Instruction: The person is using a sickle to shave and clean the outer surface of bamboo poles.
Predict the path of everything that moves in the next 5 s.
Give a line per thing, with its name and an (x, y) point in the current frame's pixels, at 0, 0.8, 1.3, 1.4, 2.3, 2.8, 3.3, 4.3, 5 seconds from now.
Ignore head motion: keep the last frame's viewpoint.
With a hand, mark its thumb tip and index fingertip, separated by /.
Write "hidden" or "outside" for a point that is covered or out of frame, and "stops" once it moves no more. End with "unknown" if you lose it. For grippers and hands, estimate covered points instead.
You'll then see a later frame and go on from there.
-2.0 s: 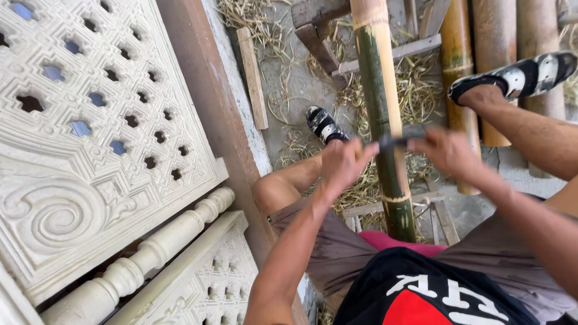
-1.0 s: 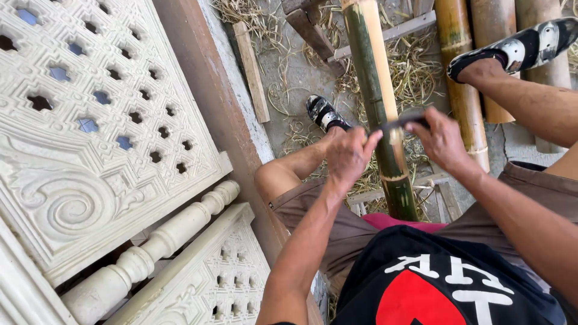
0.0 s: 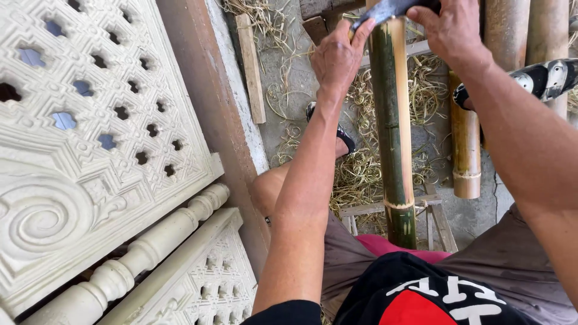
curved sickle with wooden handle: (385, 10) (388, 161) (383, 14) (388, 31) (386, 64) (388, 37) (400, 173) (387, 12) (398, 121)
left hand: (371, 29)/(352, 44) (375, 164)/(355, 171) (372, 28)/(355, 39) (373, 49)/(355, 61) (371, 78)/(354, 91) (374, 54)/(355, 64) (388, 184)/(368, 187) (369, 24)/(354, 37) (384, 134)/(368, 131)
right hand: (417, 17)/(422, 7) (412, 167)/(425, 169) (414, 13)/(420, 2) (413, 33)/(427, 20) (416, 65)/(426, 66) (414, 40)/(432, 36) (423, 180)/(438, 187) (414, 12)/(426, 1) (423, 125)/(445, 129)

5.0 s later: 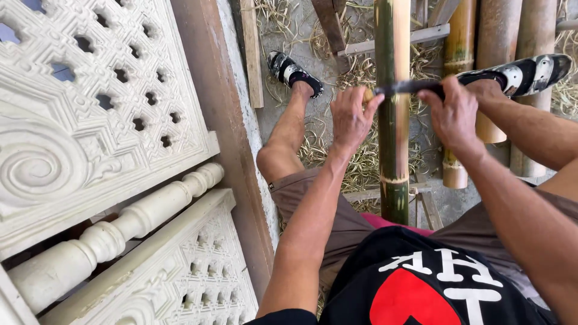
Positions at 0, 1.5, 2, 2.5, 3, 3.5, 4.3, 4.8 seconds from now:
curved sickle with wooden handle: (397, 88) (394, 81) (382, 157) outside (390, 47) (388, 168) (337, 21) (383, 29)
left hand: (383, 99)/(368, 98) (379, 89)/(363, 87) (367, 155)/(359, 154) outside (376, 58)/(360, 63) (376, 171)/(361, 172) (309, 62)/(311, 84) (367, 39)/(350, 54)
right hand: (421, 91)/(441, 96) (412, 88)/(438, 93) (404, 164)/(415, 171) outside (413, 55)/(433, 57) (408, 173)/(426, 182) (371, 150)/(391, 140) (418, 25)/(428, 21)

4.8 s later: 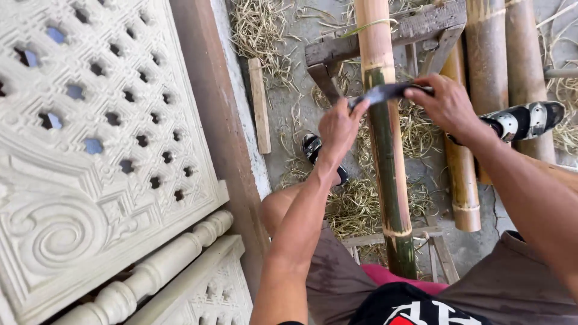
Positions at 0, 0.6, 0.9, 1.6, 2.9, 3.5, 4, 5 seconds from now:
curved sickle with wooden handle: (380, 93) (380, 54) (379, 46) (375, 60) (398, 212) (398, 146) (400, 214) (380, 76)
left hand: (366, 103)/(350, 114) (368, 63)/(349, 75) (368, 60)/(351, 73) (364, 76)/(351, 89) (390, 214)/(369, 218) (387, 160)/(368, 168) (391, 224)/(371, 227) (367, 89)/(351, 102)
right hand: (413, 89)/(422, 84) (398, 56)/(412, 55) (401, 50)/(413, 49) (401, 65)/(410, 63) (417, 218)/(429, 222) (416, 153)/(430, 154) (421, 223)/(434, 223) (402, 81)/(415, 75)

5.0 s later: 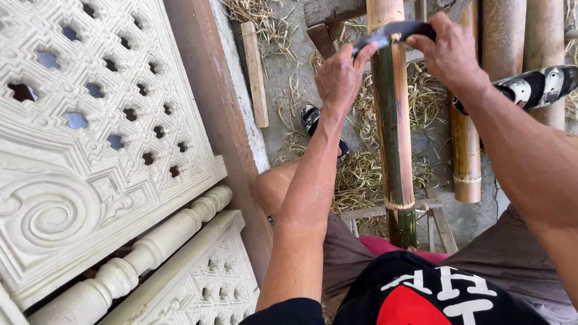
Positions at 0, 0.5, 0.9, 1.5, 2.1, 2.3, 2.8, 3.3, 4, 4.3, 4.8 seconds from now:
curved sickle with wooden handle: (386, 34) (394, 133) (391, 178) outside (385, 59) (392, 131) (382, 148) (344, 8) (380, 85) (385, 145) (385, 134)
left hand: (371, 50)/(353, 65) (381, 146)/(362, 154) (380, 185)/(358, 191) outside/(345, 0) (372, 79)/(354, 91) (382, 143)/(363, 149) (368, 155)/(356, 161) (353, 10)/(341, 15) (369, 100)/(353, 108) (376, 157)/(357, 163) (369, 139)/(359, 143)
right hand: (409, 40)/(424, 33) (415, 136)/(434, 140) (416, 192)/(424, 194) unknown

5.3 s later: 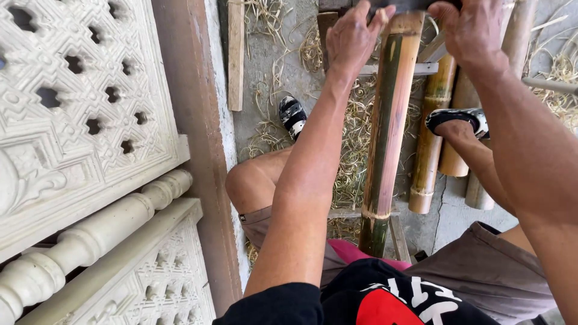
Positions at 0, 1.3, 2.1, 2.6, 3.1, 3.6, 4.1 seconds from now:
curved sickle with wooden handle: (402, 4) (374, 204) (343, 227) (343, 206) (353, 168) (402, 128) (421, 16)
partly shaved green bamboo pole: (392, 99) (392, 99) (410, 100) (403, 84) (401, 93) (403, 104) (403, 104)
left hand: (392, 16)/(371, 17) (355, 217)/(335, 215) (343, 223)/(329, 216) (356, 206)/(339, 195) (316, 231)/(315, 216) (365, 142)/(348, 156) (398, 28)/(374, 44)
right hand: (434, 7)/(443, 1) (422, 207)/(415, 218) (374, 202)/(405, 198) (372, 209)/(395, 199) (370, 214)/(396, 204) (496, 153)/(510, 143) (447, 24)/(458, 20)

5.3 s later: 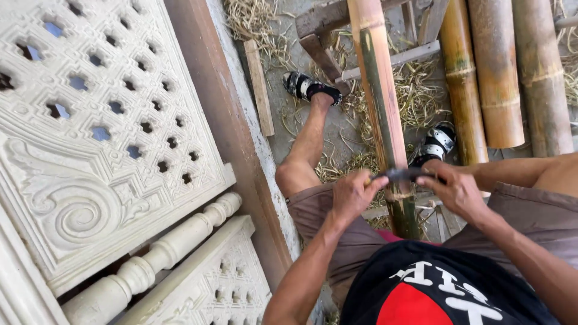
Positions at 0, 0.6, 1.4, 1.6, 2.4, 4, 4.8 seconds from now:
curved sickle with wooden handle: (397, 174) (359, 1) (394, 160) (396, 196) (361, 18) hidden (384, 131)
left hand: (386, 181)/(366, 186) (347, 14)/(335, 30) (385, 169)/(364, 178) (384, 200)/(364, 205) (350, 31)/(337, 45) (335, 14)/(325, 22) (370, 142)/(355, 150)
right hand: (421, 184)/(430, 179) (384, 4)/(388, 1) (414, 162)/(430, 169) (416, 207)/(427, 201) (379, 18)/(391, 10) (395, 5)/outside (401, 136)/(421, 139)

